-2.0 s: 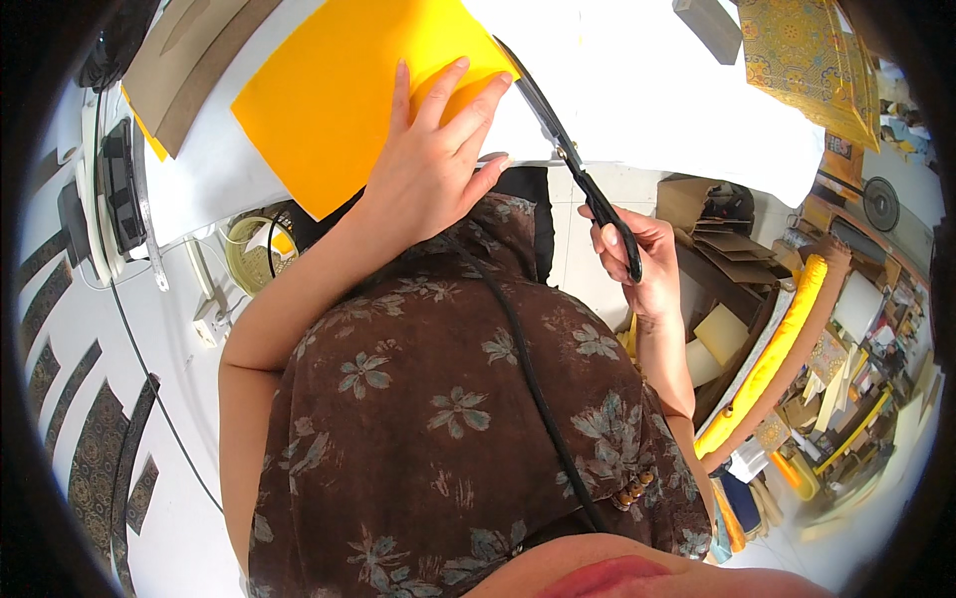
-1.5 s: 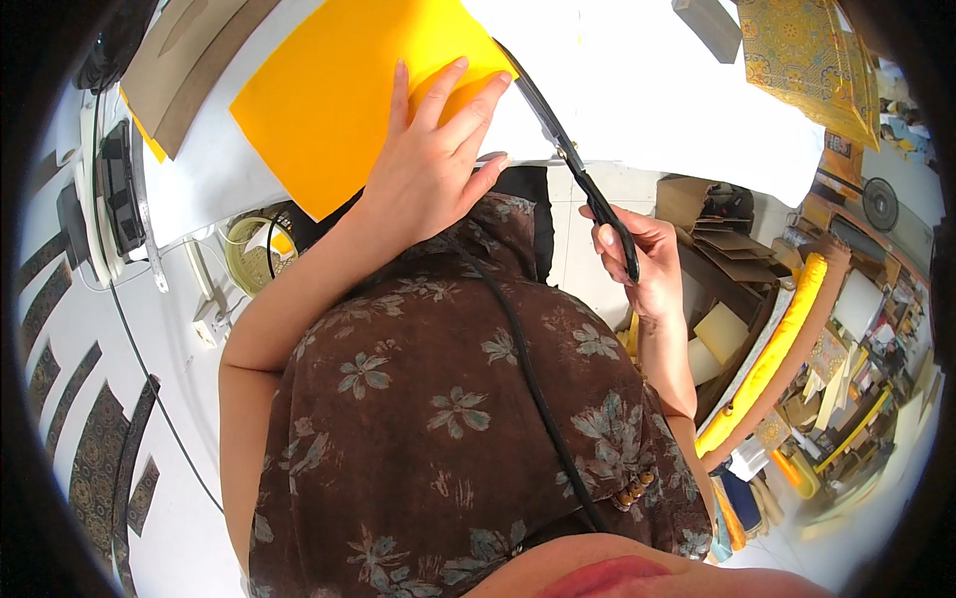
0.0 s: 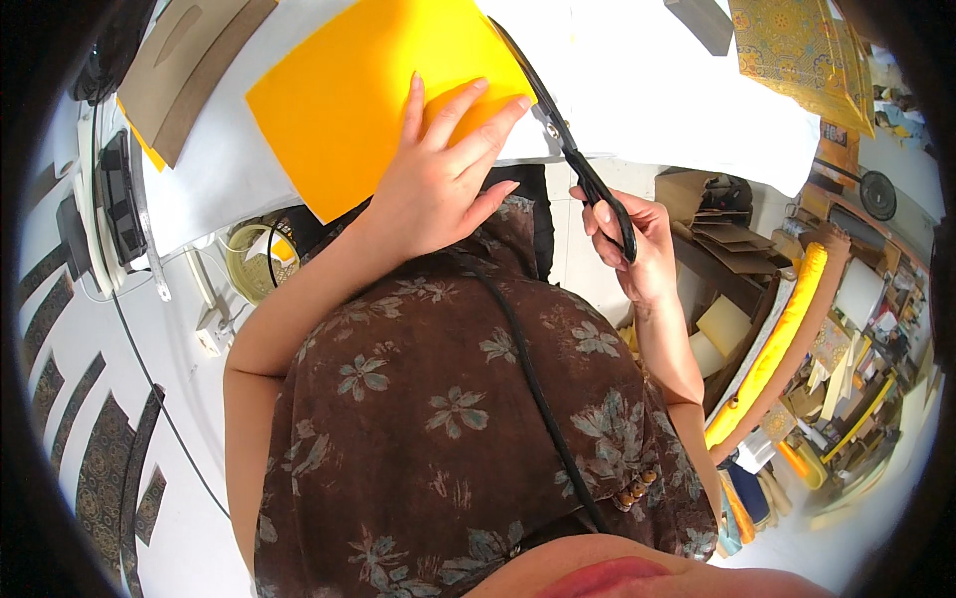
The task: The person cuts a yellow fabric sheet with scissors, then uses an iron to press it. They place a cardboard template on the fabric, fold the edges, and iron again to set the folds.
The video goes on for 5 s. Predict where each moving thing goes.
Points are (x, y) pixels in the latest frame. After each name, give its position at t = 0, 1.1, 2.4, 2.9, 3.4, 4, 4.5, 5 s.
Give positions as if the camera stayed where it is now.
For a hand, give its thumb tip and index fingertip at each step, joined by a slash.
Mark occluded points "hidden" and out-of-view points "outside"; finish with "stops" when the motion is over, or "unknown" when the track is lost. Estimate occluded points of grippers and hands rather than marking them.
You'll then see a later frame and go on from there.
yellow fabric sheet: (376, 93) (414, 97) (391, 71) (368, 68) (404, 59) (414, 63) (407, 71) (406, 71)
black scissors: (566, 142) (570, 136) (586, 108) (732, 171) (671, 146) (581, 211) (573, 203) (575, 203)
left hand: (499, 183)/(512, 120) (503, 193)/(544, 149) (433, 156)/(493, 124) (656, 178)/(656, 109) (481, 105)/(485, 44) (481, 165)/(508, 135) (498, 175)/(517, 119) (499, 176)/(516, 119)
right hand: (591, 209)/(574, 191) (583, 192)/(565, 176) (598, 173)/(580, 154) (716, 246)/(700, 195) (666, 217)/(654, 180) (601, 277)/(588, 255) (585, 270)/(574, 247) (586, 270)/(575, 247)

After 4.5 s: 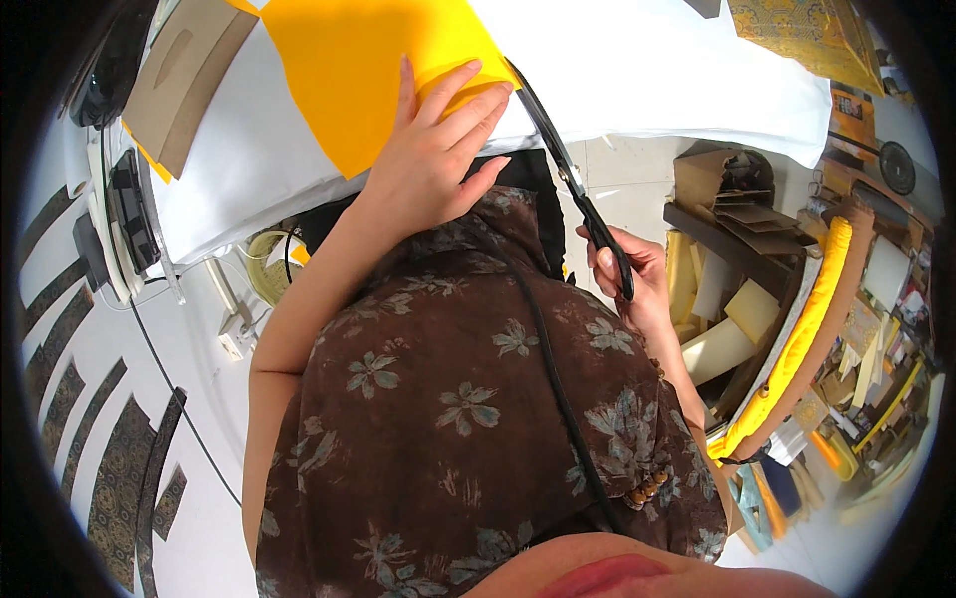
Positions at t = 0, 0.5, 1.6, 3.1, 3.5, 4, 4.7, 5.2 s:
yellow fabric sheet: (379, 63) (379, 63) (379, 65) (396, 72) (407, 75) (409, 77) (421, 71) (435, 71)
black scissors: (575, 182) (577, 183) (575, 182) (566, 151) (560, 133) (559, 134) (560, 122) (566, 115)
left hand: (493, 159)/(505, 100) (495, 161)/(505, 101) (494, 163)/(509, 100) (503, 174)/(523, 110) (506, 180)/(531, 120) (507, 182)/(533, 122) (510, 189)/(544, 132) (516, 200)/(550, 147)
right hand: (592, 252)/(580, 229) (593, 251)/(582, 229) (589, 253)/(581, 231) (587, 228)/(573, 210) (582, 210)/(566, 193) (577, 211)/(565, 195) (573, 184)/(555, 172) (577, 164)/(555, 160)

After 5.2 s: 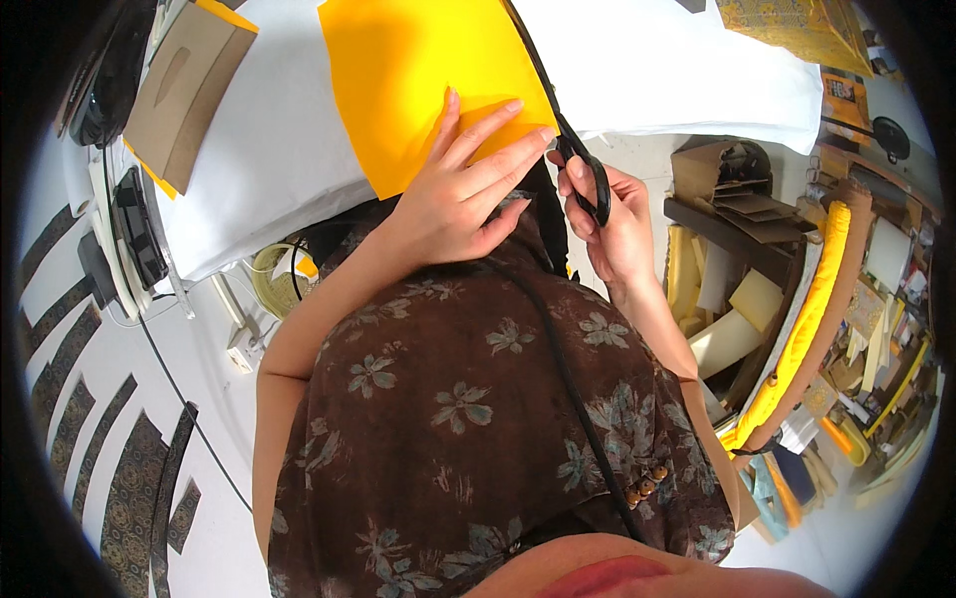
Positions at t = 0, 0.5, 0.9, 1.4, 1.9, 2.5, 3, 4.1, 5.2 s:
yellow fabric sheet: (430, 81) (439, 83) (441, 84) (438, 80) (329, 58) (370, 57) (382, 75) (383, 81) (393, 86)
black scissors: (559, 117) (558, 105) (552, 89) (544, 71) (650, 69) (615, 123) (589, 166) (580, 154) (575, 136)
left hand: (515, 202)/(545, 148) (517, 207)/(551, 163) (518, 209)/(549, 165) (506, 206)/(536, 161) (534, 78)/(497, 15) (469, 102)/(472, 51) (500, 135)/(507, 89) (517, 149)/(520, 86) (517, 165)/(530, 102)
right hand: (572, 163)/(551, 160) (574, 146)/(562, 177) (573, 129)/(559, 155) (567, 118)/(548, 132) (680, 145)/(634, 116) (643, 197)/(624, 174) (623, 238)/(603, 217) (598, 223)/(586, 200) (596, 207)/(583, 189)

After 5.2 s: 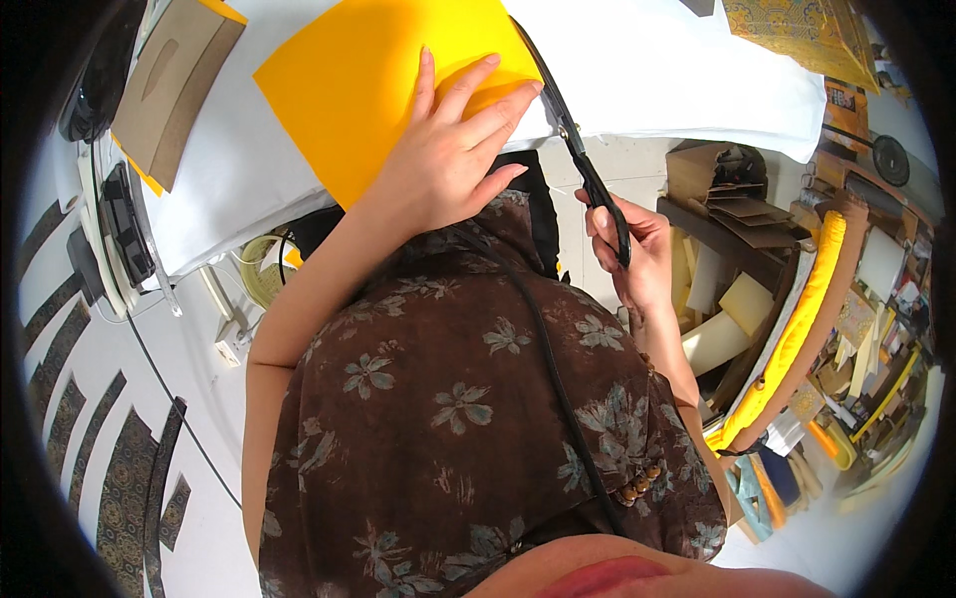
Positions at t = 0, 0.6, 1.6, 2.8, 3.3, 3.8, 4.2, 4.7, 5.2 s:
yellow fabric sheet: (385, 81) (392, 83) (419, 88) (392, 45) stops
black scissors: (572, 138) (570, 130) (577, 104) (747, 89) outside stops
black and copper iron: hidden hidden hidden hidden hidden hidden hidden outside (433, 7)
left hand: (512, 166)/(528, 102) (509, 176)/(536, 108) (514, 200)/(547, 142) (615, 167)/(636, 113) (372, 98)/(350, 26) (361, 89)/(335, 41) (356, 115)/(342, 77) (429, 145)/(414, 106) (322, 135)/(308, 115)
right hand: (591, 212)/(578, 192) (590, 203)/(574, 187) (599, 172)/(579, 161) (710, 171)/(722, 135) outside unknown

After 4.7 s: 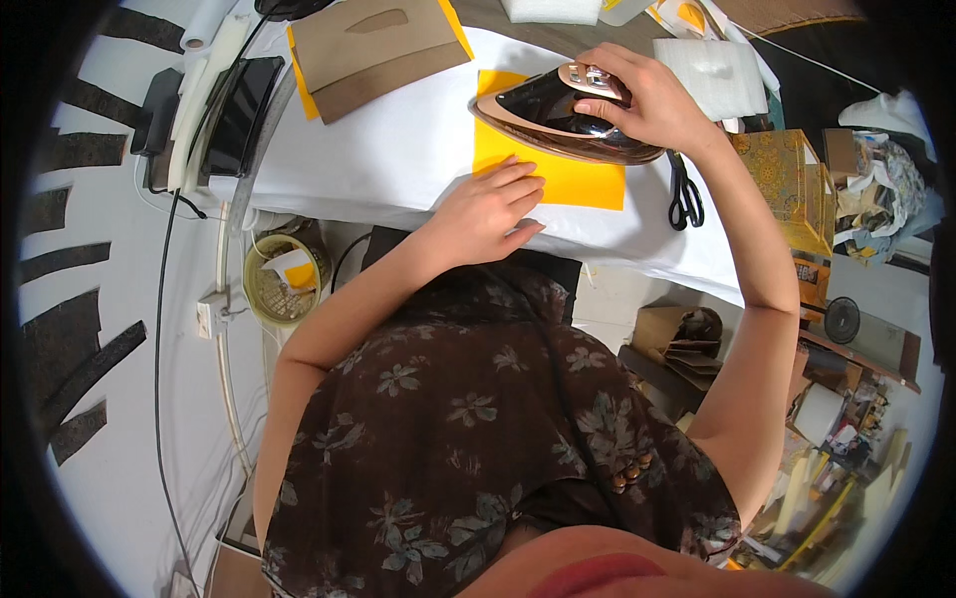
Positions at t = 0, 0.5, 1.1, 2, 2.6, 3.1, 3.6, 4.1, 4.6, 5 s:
black and copper iron: (571, 114) (572, 137) (536, 157) (526, 154) (517, 164) stops
left hand: (536, 226)/(538, 195) (489, 178)/(492, 159) (399, 104)/(406, 97) (409, 100)/(411, 102) (410, 103)/(411, 102) (402, 97)/(404, 102) (401, 96)/(403, 101) (399, 95)/(400, 99) (380, 239)/(400, 233) (319, 262)/(325, 247)
right hand: (580, 104)/(578, 64) (571, 90)/(576, 60) (557, 89)/(557, 77) (575, 79)/(575, 76) outside (731, 574)/outside (739, 570)/(755, 589) (744, 570)/(757, 586) (762, 573)/(774, 582) (664, 249)/(680, 231)

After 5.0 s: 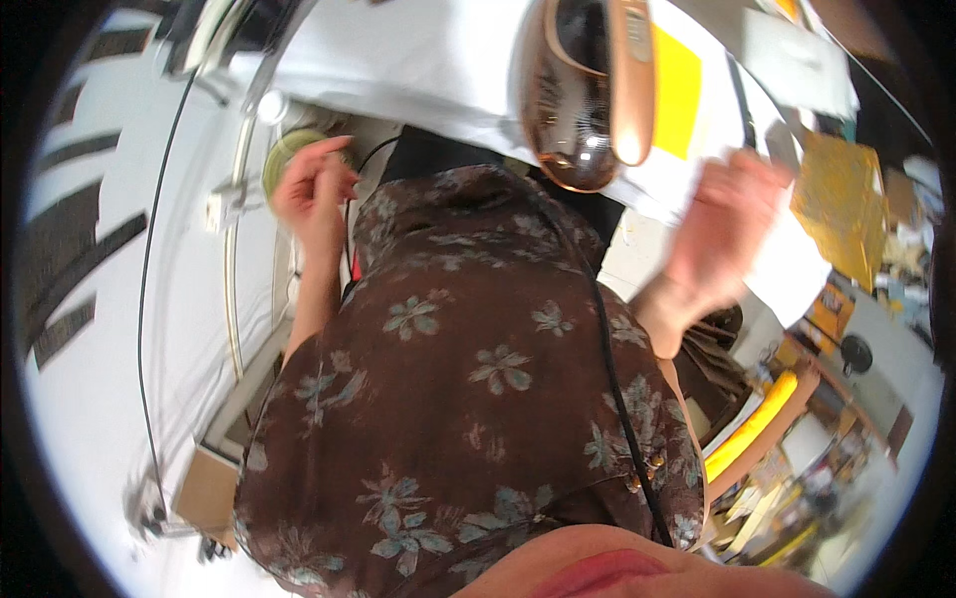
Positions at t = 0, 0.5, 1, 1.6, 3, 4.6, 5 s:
black and copper iron: (589, 81) (589, 81) (589, 81) (589, 81) (588, 76) (617, 102) (655, 110)
left hand: (343, 148)/(353, 132) (661, 139)/(700, 138) (648, 180)/(692, 182) (542, 76)/(573, 54) (489, 39)/(501, 10) (534, 33)/(557, 23) (531, 38)/(550, 25)
right hand: (750, 213)/(770, 199) (701, 185)/(716, 185) (650, 200)/(686, 226) (700, 134)/(738, 150) (603, 30)/outside (648, 114)/(650, 63) (684, 121)/(691, 76)

